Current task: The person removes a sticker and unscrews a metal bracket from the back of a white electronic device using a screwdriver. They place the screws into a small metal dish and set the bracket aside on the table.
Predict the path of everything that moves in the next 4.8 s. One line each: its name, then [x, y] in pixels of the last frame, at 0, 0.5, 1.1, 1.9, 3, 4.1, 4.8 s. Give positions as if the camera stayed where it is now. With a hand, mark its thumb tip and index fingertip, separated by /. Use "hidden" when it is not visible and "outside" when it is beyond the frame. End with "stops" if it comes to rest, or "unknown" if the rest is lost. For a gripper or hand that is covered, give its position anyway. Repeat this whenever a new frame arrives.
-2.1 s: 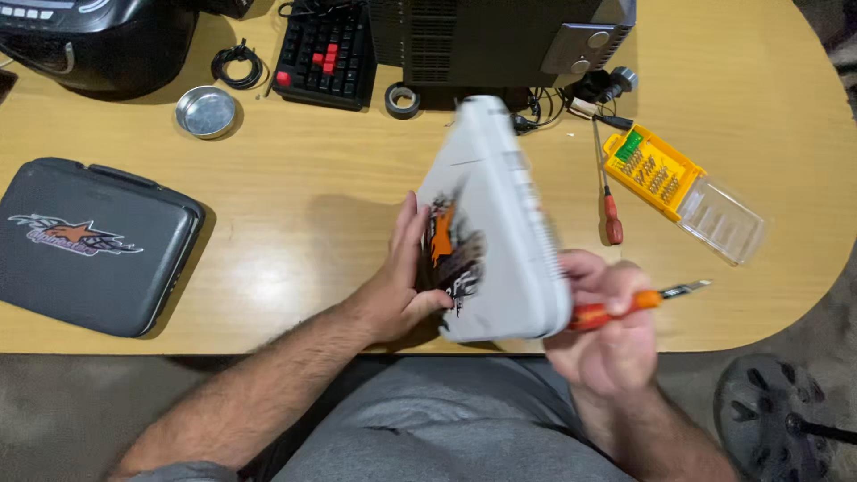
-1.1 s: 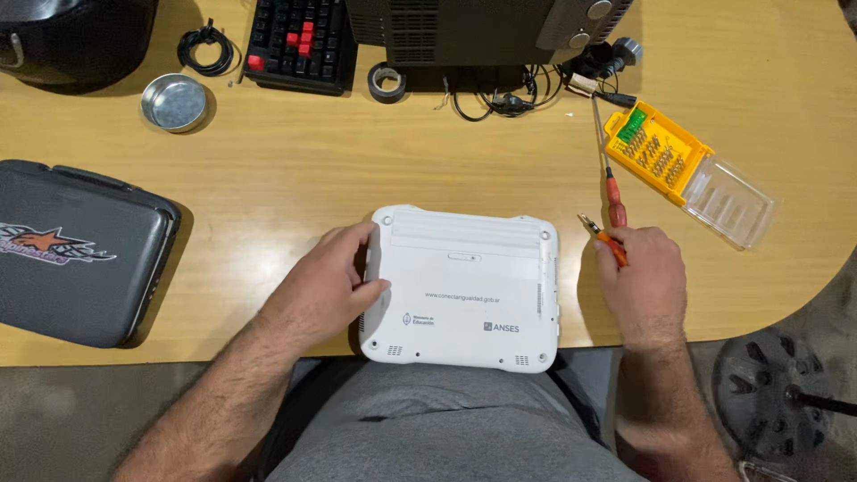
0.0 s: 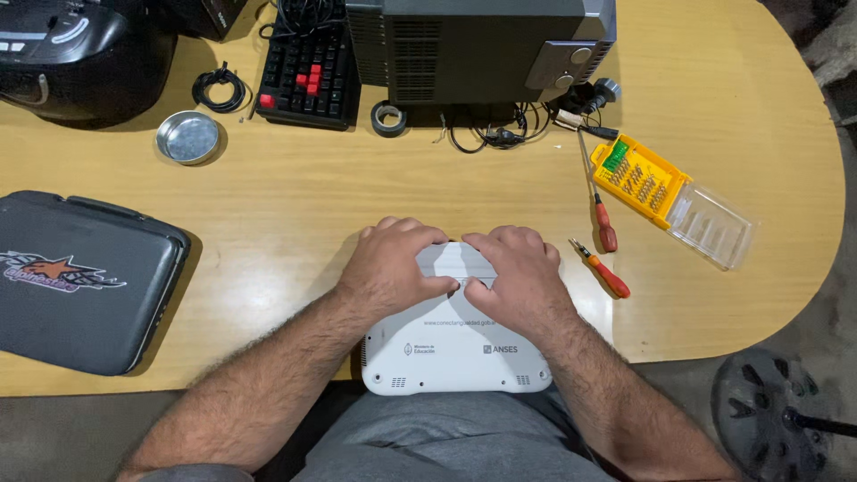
long white battery pack: [455, 258] [457, 260] [457, 260] [458, 250] [328, 163] [297, 147] [294, 149]
small round metal dish: [189, 138] [189, 138] [189, 138] [189, 138] [189, 138] [189, 138] [174, 128]
left hand: [452, 281]/[445, 242] [443, 285]/[445, 243] [427, 278]/[428, 253] [440, 269]/[440, 242] [305, 185]/[313, 154] [270, 168]/[285, 140] [195, 156]/[192, 153]
right hand: [468, 281]/[470, 242] [480, 291]/[475, 248] [511, 278]/[498, 259] [505, 256]/[500, 238] [522, 242]/[531, 245] [533, 237]/[541, 239] [537, 236]/[545, 237]

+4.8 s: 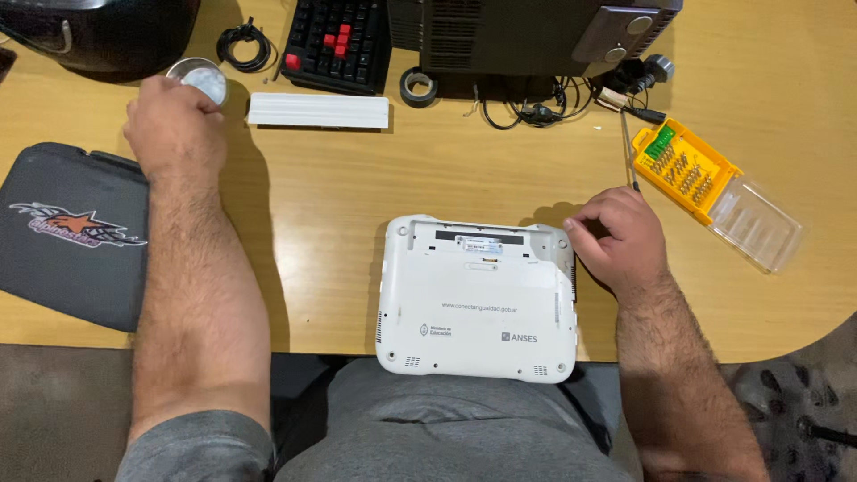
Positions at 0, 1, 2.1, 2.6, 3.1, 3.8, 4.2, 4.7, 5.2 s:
red and orange bit screwdriver: hidden hidden [639, 268] [634, 195] [579, 234] [565, 230] stops
small round metal dish: [198, 84] [581, 174] stops
left hand: [218, 116]/[216, 112] [543, 176]/[545, 181] [411, 213]/[416, 210] [426, 216]/[433, 204] [452, 225]/[459, 222] stops
right hand: [568, 221]/[576, 222] [616, 201]/[624, 208] [653, 290]/[652, 285] [648, 218]/[672, 199] [569, 245]/[586, 222] [570, 252]/[571, 222] [574, 239]/[562, 225] [585, 239]/[574, 234] [590, 228]/[576, 227]

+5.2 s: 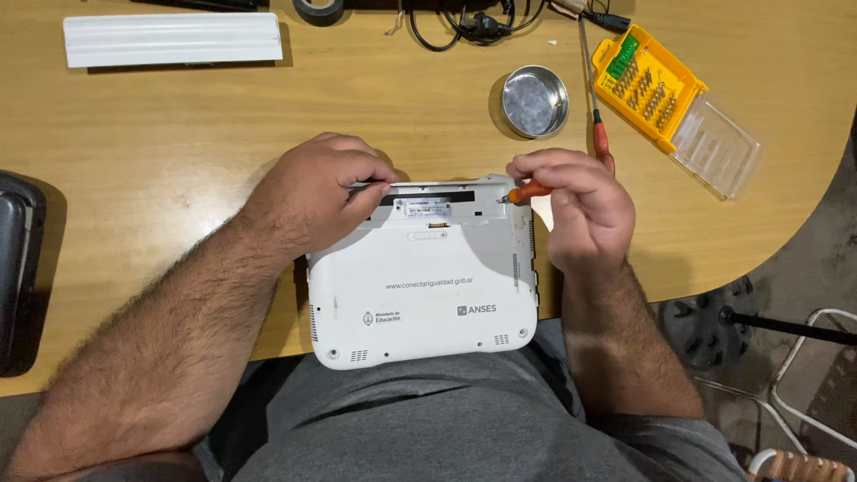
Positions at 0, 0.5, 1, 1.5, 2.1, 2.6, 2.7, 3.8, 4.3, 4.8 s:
left hand: [387, 185]/[394, 183] [386, 188]/[393, 184] [384, 190]/[392, 184] [510, 197]/[521, 177] [528, 206]/[521, 188] [519, 209]/[512, 189] [477, 192]/[473, 179] [424, 186]/[412, 175] [426, 185]/[404, 188] [422, 188]/[409, 186]
right hand: [552, 181]/[535, 181] [528, 200]/[535, 189] [531, 189]/[537, 179] [542, 189]/[538, 168] [537, 192]/[539, 165] [518, 203]/[526, 176] [532, 182]/[525, 177] [526, 186]/[528, 162] [542, 179]/[547, 165] [527, 184]/[526, 181]

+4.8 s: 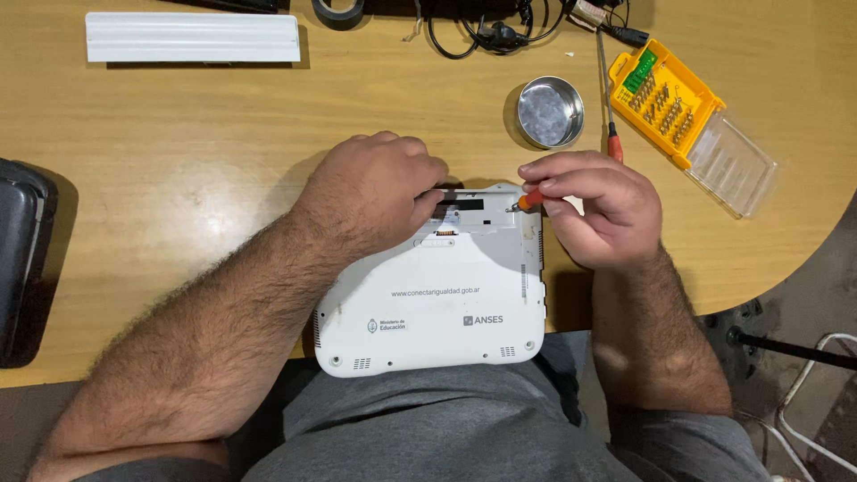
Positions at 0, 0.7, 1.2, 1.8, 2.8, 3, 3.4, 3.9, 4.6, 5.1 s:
red and orange bit screwdriver: [530, 201] [534, 209] [530, 205] [542, 198] [622, 118] [620, 110] [642, 104] [649, 103] [624, 125] [488, 180]
left hand: [435, 193]/[423, 191] [437, 194]/[424, 191] [437, 193]/[427, 186] [436, 195]/[430, 188] [441, 203]/[434, 188] [494, 177]/[491, 169] [562, 133]/[564, 108] [555, 108]/[546, 110] [448, 107]/[451, 94] [386, 202]/[395, 184]
right hand: [544, 194]/[543, 190] [540, 219]/[537, 196] [534, 211]/[538, 197] [542, 200]/[548, 180] [637, 117]/[662, 105] [648, 107]/[673, 93] [668, 106]/[697, 92] [670, 105]/[701, 91] [648, 118]/[675, 104] [488, 183]/[491, 164]

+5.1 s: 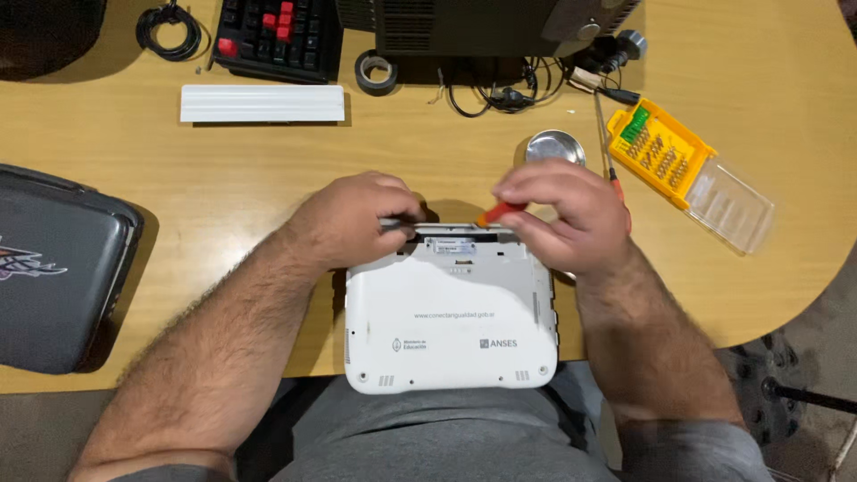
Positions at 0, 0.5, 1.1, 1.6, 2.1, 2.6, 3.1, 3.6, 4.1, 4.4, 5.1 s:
red and orange bit screwdriver: [497, 213] [507, 214] [480, 222] [471, 228] [474, 229] [473, 229] [469, 230] [475, 227] [478, 220] stops
left hand: [409, 235]/[418, 220] [395, 223]/[399, 221] [399, 221]/[403, 219] [400, 222]/[406, 218] [403, 223]/[409, 215] [411, 224]/[412, 216] [406, 220]/[414, 216] [408, 221]/[411, 217] [442, 235]/[448, 216] [473, 229]/[476, 220] [480, 246]/[471, 220]
right hand: [497, 215]/[500, 200] [512, 215]/[515, 201] [484, 222]/[484, 210] [485, 236]/[475, 230] [473, 240]/[471, 223] [485, 229]/[468, 219] [491, 223]/[469, 228] [490, 218]/[476, 217] [490, 214]/[482, 204] [493, 219]/[484, 218] [476, 230]/[481, 226]

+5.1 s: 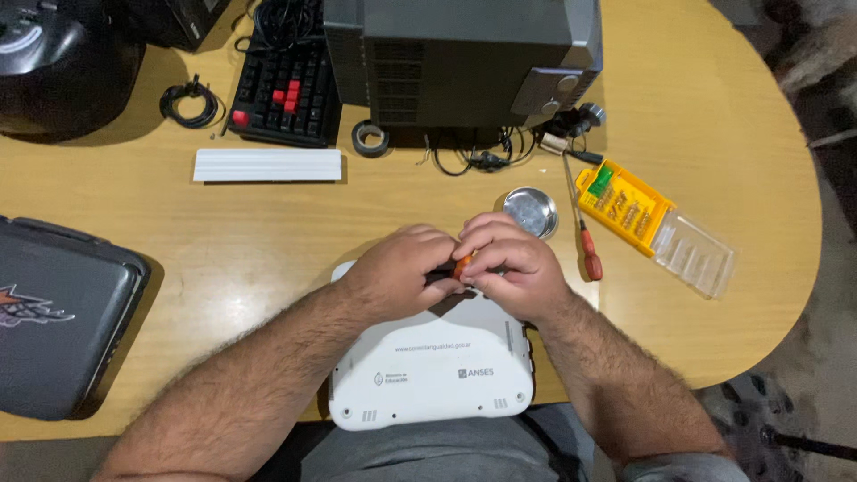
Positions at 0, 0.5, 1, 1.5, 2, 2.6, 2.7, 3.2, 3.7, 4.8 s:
left hand: [465, 291]/[456, 268] [462, 285]/[452, 266] [460, 280]/[449, 267] [458, 281]/[444, 272] [458, 283]/[451, 264] [458, 283]/[454, 270] [456, 283]/[453, 264] [455, 282]/[452, 269] [453, 282]/[447, 268] [424, 280]/[422, 274]
right hand: [459, 277]/[464, 272] [460, 279]/[462, 269] [469, 274]/[460, 266] [472, 268]/[457, 263] [463, 274]/[458, 265] [462, 282]/[461, 274] [464, 277]/[458, 261] [473, 269]/[459, 268] [471, 262]/[457, 261] [455, 280]/[457, 270]

